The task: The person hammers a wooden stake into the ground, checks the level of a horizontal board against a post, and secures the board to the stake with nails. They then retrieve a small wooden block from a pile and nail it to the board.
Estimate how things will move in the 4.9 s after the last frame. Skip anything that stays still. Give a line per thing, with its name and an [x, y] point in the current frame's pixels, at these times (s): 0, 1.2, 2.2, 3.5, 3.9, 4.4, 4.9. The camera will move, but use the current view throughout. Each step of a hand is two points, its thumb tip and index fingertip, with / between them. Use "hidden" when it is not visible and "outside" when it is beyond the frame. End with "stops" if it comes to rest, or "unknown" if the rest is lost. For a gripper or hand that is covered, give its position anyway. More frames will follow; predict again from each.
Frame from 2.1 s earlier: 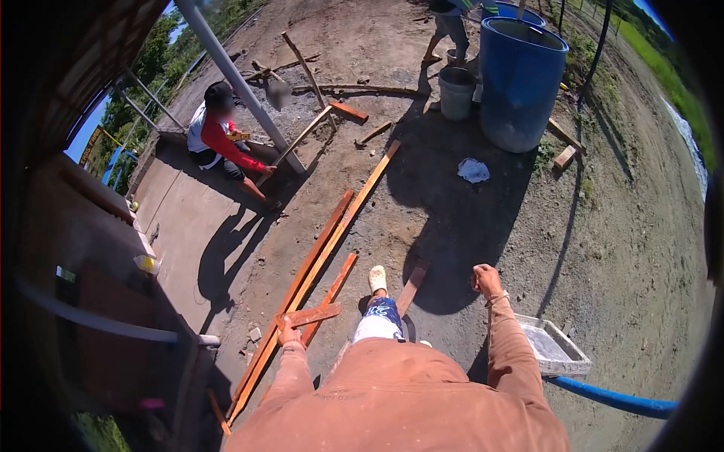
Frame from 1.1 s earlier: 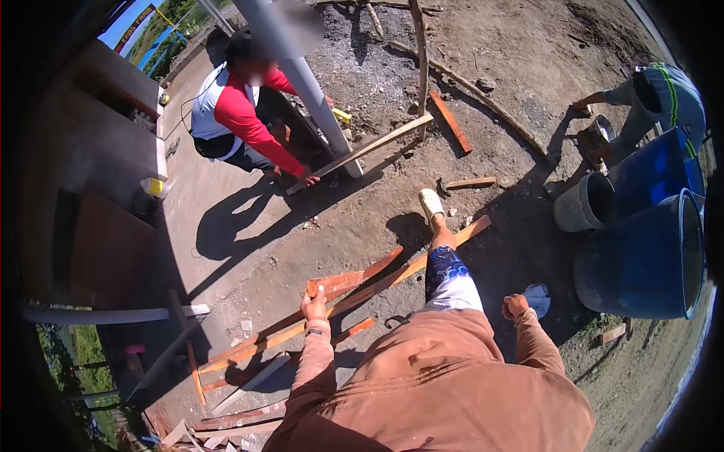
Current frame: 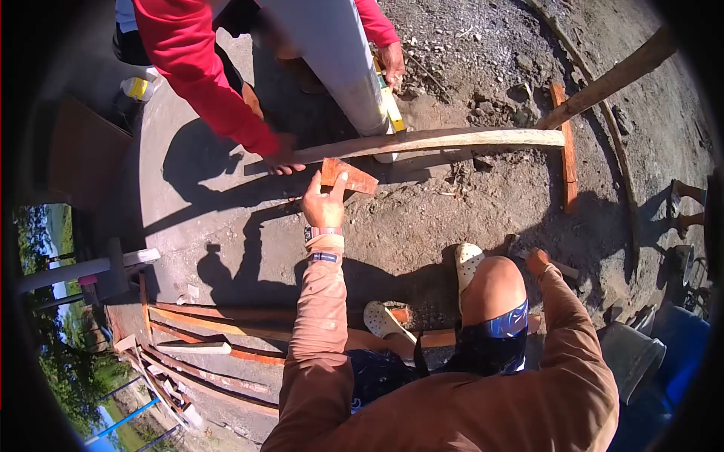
short orange wooden stake: [348, 176] [349, 168] [362, 160] [367, 160] [368, 167] stops
claw hammer with wooden handle: [536, 259] [399, 177] [384, 145] [388, 168] [399, 172] [398, 170] [394, 171]
left hand: [342, 175]/[325, 171] [362, 170]/[349, 173] [375, 166]/[366, 171] [368, 163]/[358, 164] [380, 170]/[364, 161] [376, 166]/[367, 161] [378, 154]/[362, 148]
right hand: [525, 257]/[529, 255] [410, 204]/[400, 167] [384, 180]/[384, 143] [392, 178]/[391, 162] [404, 186]/[405, 169] [408, 184]/[401, 160] [400, 172]/[394, 148]

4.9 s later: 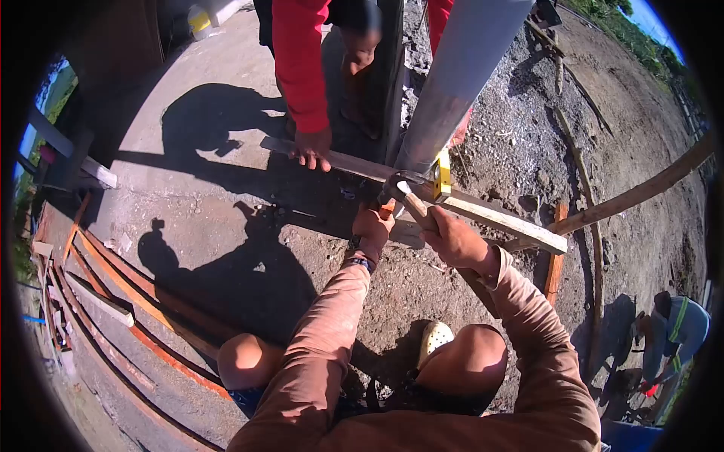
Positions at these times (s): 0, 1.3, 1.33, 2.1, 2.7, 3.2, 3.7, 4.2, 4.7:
claw hammer with wooden handle: [423, 215] [557, 193] [473, 198] [521, 159] [581, 192] [567, 197] [463, 206] [484, 191] [509, 192]
left hand: [398, 199]/[383, 187] [390, 214]/[378, 212] [391, 216]/[379, 211] [393, 220]/[382, 211] [393, 222]/[380, 217] [393, 219]/[385, 209] [394, 221]/[386, 213] [392, 216]/[382, 207] [390, 217]/[383, 207]
right hand: [431, 218]/[435, 192] [472, 212]/[484, 189] [453, 227]/[462, 207] [506, 185]/[518, 149] [514, 195]/[537, 160] [505, 208]/[532, 172] [442, 232]/[451, 201] [478, 224]/[487, 189] [496, 226]/[507, 187]

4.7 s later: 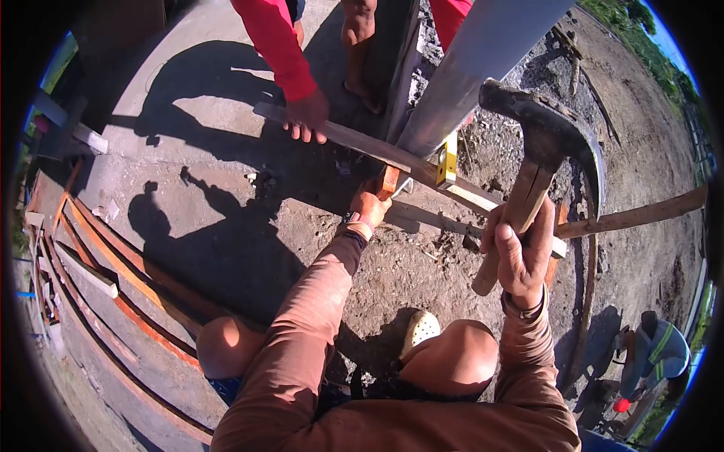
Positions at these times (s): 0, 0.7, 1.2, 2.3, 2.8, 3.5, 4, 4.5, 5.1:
short orange wooden stake: [387, 184] [387, 182] [383, 182] [385, 182] [368, 181] [360, 192] [374, 182] [383, 184] [384, 185]
claw hammer with wooden handle: [526, 192] [504, 219] [492, 232] [439, 239] hidden hidden [536, 217] [479, 180] [581, 199]
left hand: [386, 197]/[379, 186] [389, 196]/[385, 181] [384, 195]/[378, 181] [389, 190]/[386, 177] [383, 198]/[365, 193] [341, 237]/[330, 224] [375, 197]/[362, 193] [383, 197]/[379, 181] [383, 200]/[376, 182]
right hand: [507, 227]/[524, 185] [493, 250]/[505, 213] [482, 261]/[497, 227] [438, 258]/[446, 241] [465, 355]/[472, 347] [463, 353]/[467, 349] [532, 260]/[538, 225] [482, 215]/[485, 191] [499, 212]/[514, 174]

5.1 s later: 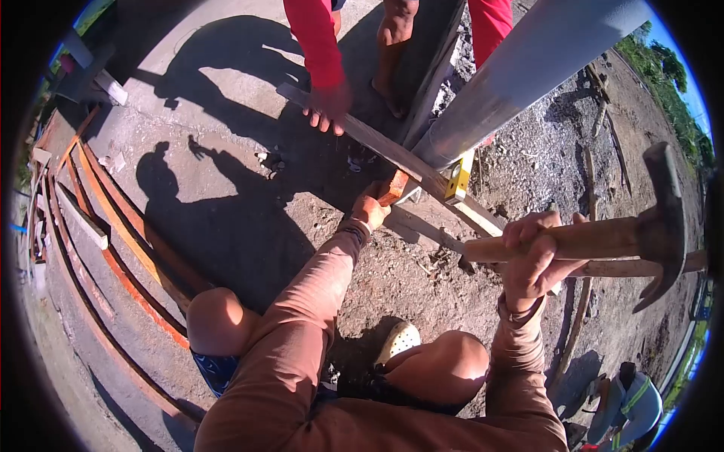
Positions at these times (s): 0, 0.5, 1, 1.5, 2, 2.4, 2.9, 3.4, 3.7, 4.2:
claw hammer with wooden handle: [588, 240] [496, 213] [432, 228] [433, 222] [440, 221] [430, 227] [434, 222] [444, 219] [491, 219] [443, 219]
right hand: [505, 238]/[526, 202] [489, 248]/[512, 217] [455, 234]/[473, 218] [432, 245]/[443, 225] [440, 241]/[452, 225] [437, 241]/[452, 219] [434, 243]/[445, 227] [447, 229]/[459, 212] [457, 236]/[473, 220] [459, 236]/[474, 224]

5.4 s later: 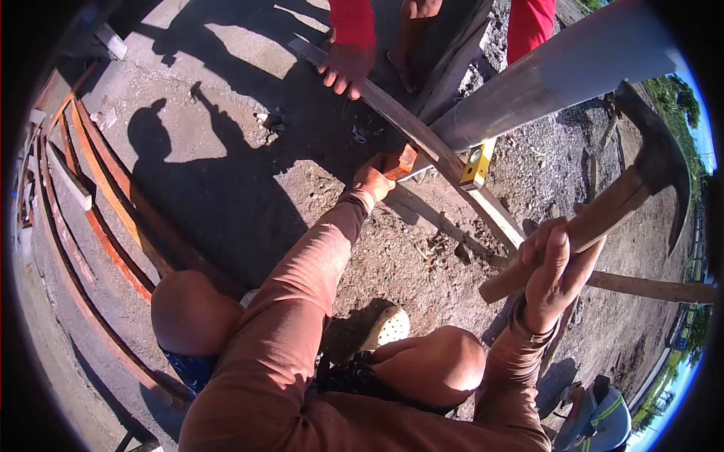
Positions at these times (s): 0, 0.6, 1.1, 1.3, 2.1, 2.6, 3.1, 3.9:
claw hammer with wooden handle: [594, 215] [601, 261] [548, 228] [473, 206] [433, 204] [437, 206] [435, 206] [584, 257]
right hand: [553, 235]/[565, 215] [552, 242]/[574, 216] [511, 241]/[533, 220] [466, 225]/[482, 211] [453, 218]/[469, 210] [435, 229]/[450, 216] [442, 221]/[457, 213] [533, 227]/[546, 215]

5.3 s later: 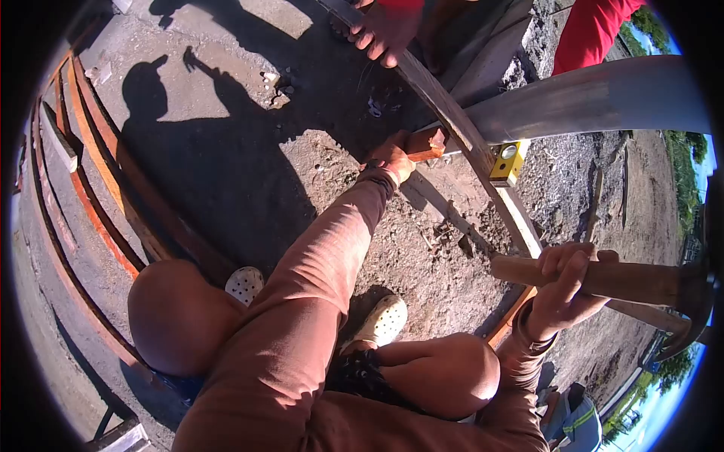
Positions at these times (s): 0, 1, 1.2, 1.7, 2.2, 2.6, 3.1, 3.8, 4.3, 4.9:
short orange wooden stake: [422, 146] [428, 144] [424, 145] [420, 142] [435, 148] [440, 154] stops
claw hammer with wooden handle: [611, 279] [571, 293] [536, 312] [470, 317] [470, 313] [481, 305] [493, 277] [507, 195] [501, 197] [506, 200]
left hand: [409, 158]/[410, 142] [411, 156]/[412, 136] [412, 159]/[408, 138] [416, 155]/[410, 133] [431, 154]/[422, 133] [446, 100]/[436, 98] [425, 86]/[425, 87] [424, 95]/[423, 89] [422, 94]/[414, 85] [414, 91]/[413, 85]
right hand: [558, 245]/[569, 241] [534, 306]/[552, 296] [525, 338]/[548, 321] [485, 331]/[492, 318] [481, 336]/[493, 317] [485, 325]/[500, 307] [489, 305]/[508, 276] [498, 227]/[525, 185] [494, 222]/[524, 180] [499, 235]/[527, 191]

